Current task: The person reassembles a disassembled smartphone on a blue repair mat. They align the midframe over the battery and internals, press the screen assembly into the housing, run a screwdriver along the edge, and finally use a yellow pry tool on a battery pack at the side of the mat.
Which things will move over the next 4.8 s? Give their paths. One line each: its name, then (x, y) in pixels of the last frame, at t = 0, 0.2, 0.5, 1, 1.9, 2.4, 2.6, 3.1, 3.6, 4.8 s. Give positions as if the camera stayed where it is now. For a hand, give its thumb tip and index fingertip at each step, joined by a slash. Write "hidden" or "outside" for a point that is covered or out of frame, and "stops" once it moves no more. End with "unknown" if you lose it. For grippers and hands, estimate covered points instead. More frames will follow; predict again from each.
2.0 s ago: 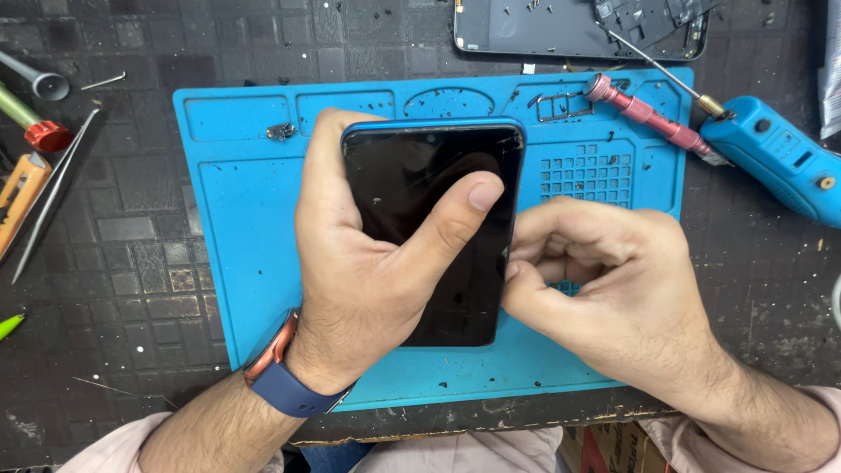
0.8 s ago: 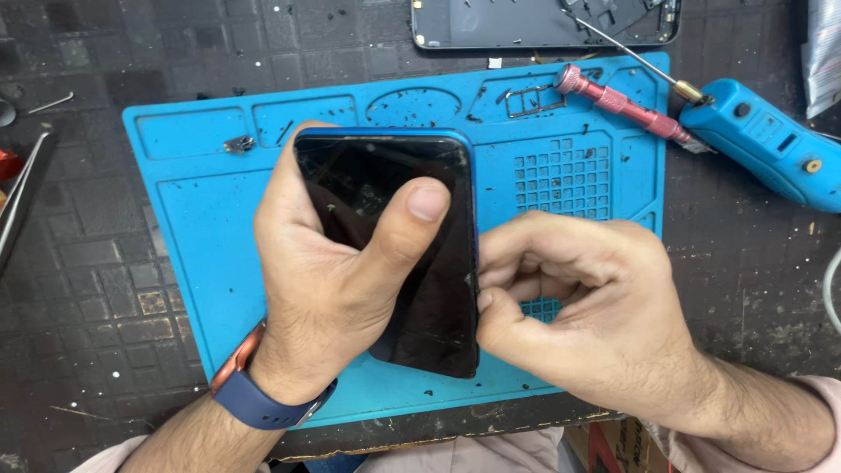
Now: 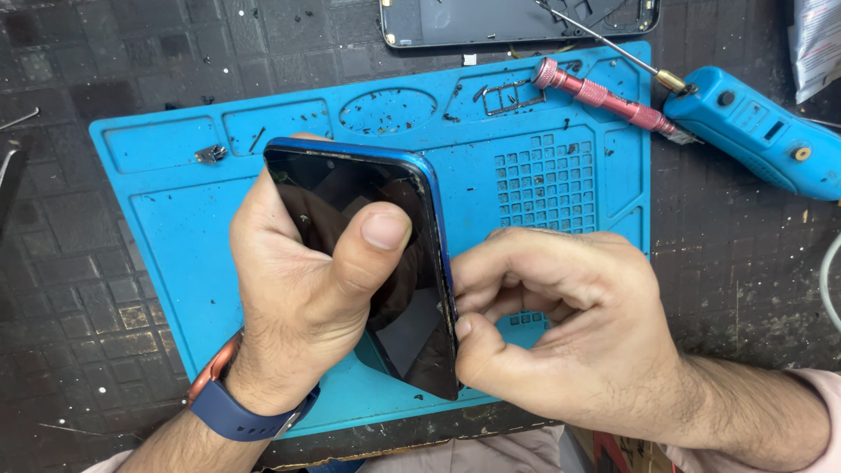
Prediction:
blue smartphone with black screen: (381, 263) (385, 262) (381, 264) (379, 264) (364, 259) (372, 224) (410, 222) (429, 291) (434, 285) (419, 271)
left hand: (394, 212)/(376, 166) (384, 227)/(378, 157) (389, 224)/(364, 152) (398, 237)/(352, 170) (369, 222)/(327, 178) (359, 212)/(329, 165) (318, 166)/(322, 182) (23, 142)/(194, 163) (444, 347)/(442, 222) (410, 318)/(409, 208)
right hand: (465, 329)/(455, 302) (467, 333)/(457, 306) (466, 330)/(456, 303) (467, 329)/(457, 301) (457, 332)/(439, 273) (464, 297)/(466, 264) (525, 250)/(498, 223) (505, 254)/(481, 234) (495, 228)/(477, 216) (491, 214)/(468, 207)

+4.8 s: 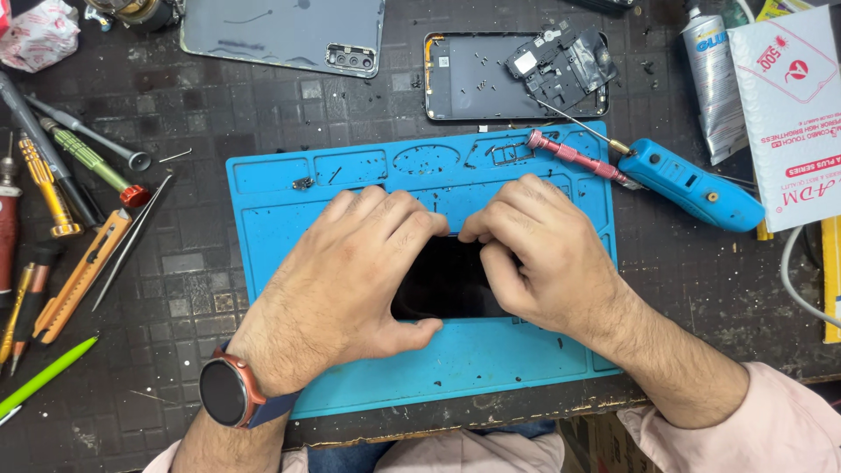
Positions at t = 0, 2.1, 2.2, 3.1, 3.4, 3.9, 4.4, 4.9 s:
blue smartphone with black screen: (440, 279) (494, 258) stops
black and gold screen protector sheet: hidden hidden (268, 100) (433, 308) (442, 310) stops
yellow utility knife: (763, 229) (763, 229) (763, 229) (757, 292) (752, 386) (504, 247) (467, 266) (461, 257)
white box with red print: (792, 118) (792, 118) (773, 124) (716, 117) stops
right hand: (497, 243)/(478, 235) (731, 292)/(726, 285) (744, 283)/(742, 274) (746, 316)/(780, 315) (742, 412)/(731, 408) (545, 296)/(561, 259) (518, 324)/(513, 272) (501, 339)/(489, 276)

